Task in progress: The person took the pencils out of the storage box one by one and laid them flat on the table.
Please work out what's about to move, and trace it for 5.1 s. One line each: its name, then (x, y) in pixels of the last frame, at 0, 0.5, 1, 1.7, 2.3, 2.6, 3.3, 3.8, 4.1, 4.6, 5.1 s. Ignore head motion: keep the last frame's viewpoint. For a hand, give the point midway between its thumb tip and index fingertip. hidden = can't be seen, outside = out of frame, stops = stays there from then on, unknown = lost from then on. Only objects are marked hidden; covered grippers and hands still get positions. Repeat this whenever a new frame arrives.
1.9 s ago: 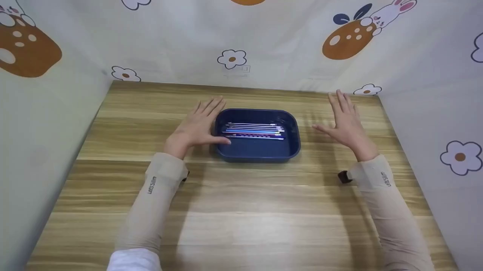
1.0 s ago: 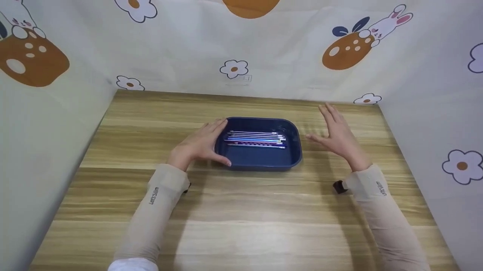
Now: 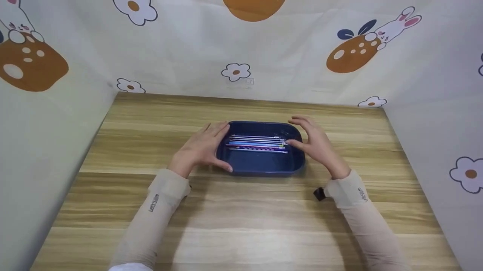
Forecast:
right hand: (284, 133) (276, 137) (271, 142) (266, 147) (263, 150) (262, 151) (258, 157) (256, 156) (257, 157) stops

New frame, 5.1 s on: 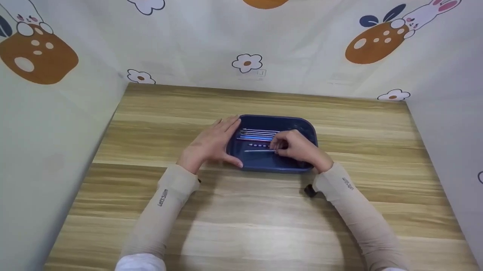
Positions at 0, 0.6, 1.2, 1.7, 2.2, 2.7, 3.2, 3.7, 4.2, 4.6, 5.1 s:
teal striped pencil: (274, 151) (277, 147) (280, 147) (289, 145) (301, 143) (313, 143) (323, 142) (333, 141) (342, 142) (348, 143) (352, 149)
right hand: (270, 152) (274, 149) (280, 149) (289, 148) (302, 145) (314, 146) (323, 145) (331, 145) (339, 145) (346, 146) (351, 151)

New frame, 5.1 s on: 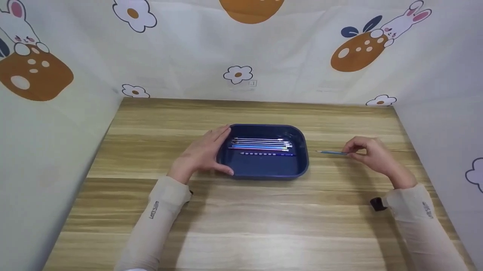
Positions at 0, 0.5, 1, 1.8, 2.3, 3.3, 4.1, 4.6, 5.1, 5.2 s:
teal striped pencil: (343, 154) (344, 158) (340, 164) stops
right hand: (342, 156) (344, 159) (338, 166) (337, 165) (336, 163) (318, 155) (295, 155) (283, 154) (273, 155) (271, 156)

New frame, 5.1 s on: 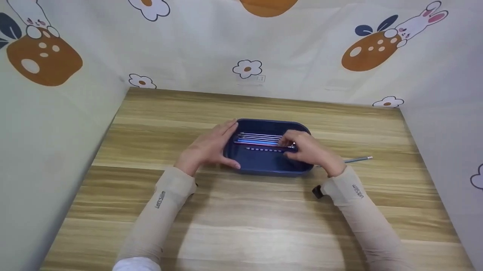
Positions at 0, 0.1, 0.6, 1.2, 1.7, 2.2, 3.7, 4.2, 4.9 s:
purple dotted pencil: (274, 151) (274, 151) (274, 151) (274, 150) (274, 153) (274, 152) (304, 152) (328, 159) (350, 172)
right hand: (279, 151) (277, 152) (270, 152) (269, 153) (269, 154) (270, 153) (304, 154) (327, 161) (347, 175)

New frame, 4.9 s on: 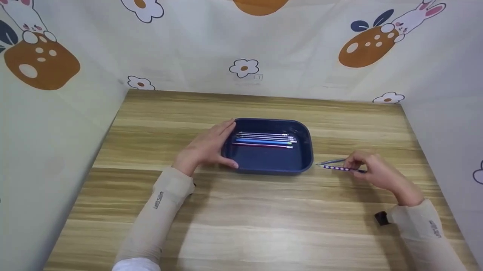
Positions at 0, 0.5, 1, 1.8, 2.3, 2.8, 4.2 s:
right hand: (346, 173) (344, 177) (344, 172) (341, 165) (330, 158) (309, 156) (266, 151)

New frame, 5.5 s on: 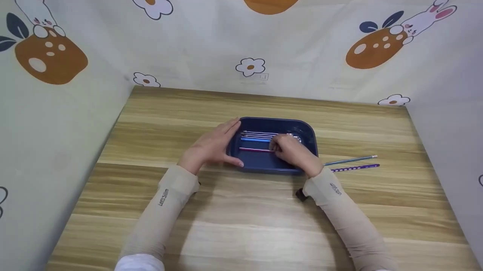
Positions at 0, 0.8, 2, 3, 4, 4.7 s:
red striped pencil: (269, 151) (271, 144) (309, 148) (348, 150) stops
right hand: (271, 153) (275, 148) (314, 151) (353, 155) (338, 149) (341, 148)

